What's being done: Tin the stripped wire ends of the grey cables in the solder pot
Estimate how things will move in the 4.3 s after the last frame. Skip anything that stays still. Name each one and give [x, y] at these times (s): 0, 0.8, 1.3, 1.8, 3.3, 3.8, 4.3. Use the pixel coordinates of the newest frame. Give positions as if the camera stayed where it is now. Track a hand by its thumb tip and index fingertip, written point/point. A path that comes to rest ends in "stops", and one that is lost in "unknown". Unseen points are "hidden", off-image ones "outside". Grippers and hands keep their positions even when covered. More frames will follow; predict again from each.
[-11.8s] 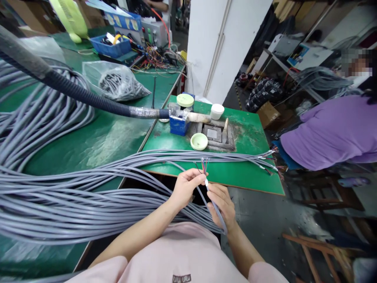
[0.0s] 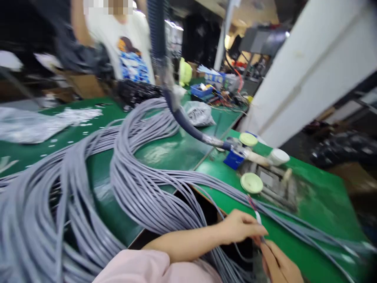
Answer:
grey cable with stripped wire ends: [263, 238] [265, 245] [269, 241] [265, 238] [277, 229] [273, 228] [267, 225]
left hand: [269, 232]/[265, 235] [263, 217]/[257, 219] [262, 217]/[257, 217] [261, 213]/[255, 215] [260, 222]/[255, 222] [259, 222]/[255, 221] [262, 220]/[254, 222]

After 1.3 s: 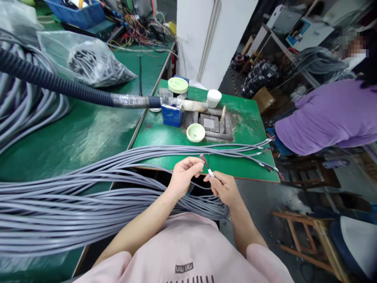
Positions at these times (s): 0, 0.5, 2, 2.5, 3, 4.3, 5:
grey cable with stripped wire ends: [213, 178] [210, 177] [214, 167] [211, 168] [209, 167] [230, 177] [224, 167]
left hand: [203, 163]/[202, 164] [203, 161]/[199, 164] [199, 171]/[201, 169] [198, 171]/[200, 169] [200, 168]/[199, 171] stops

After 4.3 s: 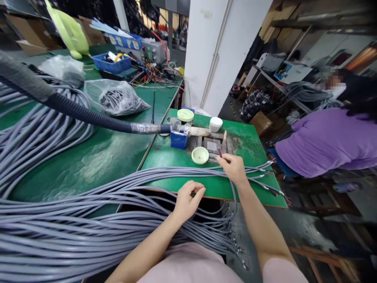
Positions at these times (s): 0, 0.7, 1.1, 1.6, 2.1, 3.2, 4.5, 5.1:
grey cable with stripped wire ends: [235, 200] [228, 190] [237, 183] [235, 181] [234, 181] [217, 207] [209, 212] [214, 221]
left hand: [204, 188]/[204, 190] [203, 189]/[204, 191] [203, 188]/[203, 191] [203, 188]/[204, 192] [203, 188]/[204, 191] [201, 177]/[201, 176] [206, 183]/[208, 186] [210, 192]/[212, 195]
right hand: [218, 157]/[222, 168] [201, 153]/[200, 155] [216, 144]/[216, 148] [219, 142]/[219, 143] [219, 143]/[218, 144] [204, 182]/[204, 184] unknown

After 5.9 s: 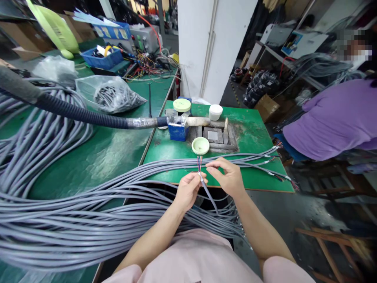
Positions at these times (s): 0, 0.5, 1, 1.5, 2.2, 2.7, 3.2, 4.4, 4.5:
grey cable with stripped wire ends: [212, 200] [210, 195] [206, 198] [206, 199] [262, 168] [243, 161] [236, 167] [239, 156] [250, 157]
left hand: [201, 175]/[204, 176] [201, 175]/[204, 175] [197, 175]/[204, 174] [184, 167]/[192, 167] [204, 183]/[209, 180] [206, 181]/[208, 176] [206, 181]/[209, 176] [201, 177]/[204, 173] [201, 176]/[204, 173]
right hand: [208, 168]/[206, 169] [205, 163]/[205, 167] [203, 167]/[203, 165] [206, 185]/[192, 184] [231, 133]/[226, 132] [213, 129]/[210, 132] [207, 133]/[205, 135] [226, 120]/[223, 124] [229, 124]/[225, 125]

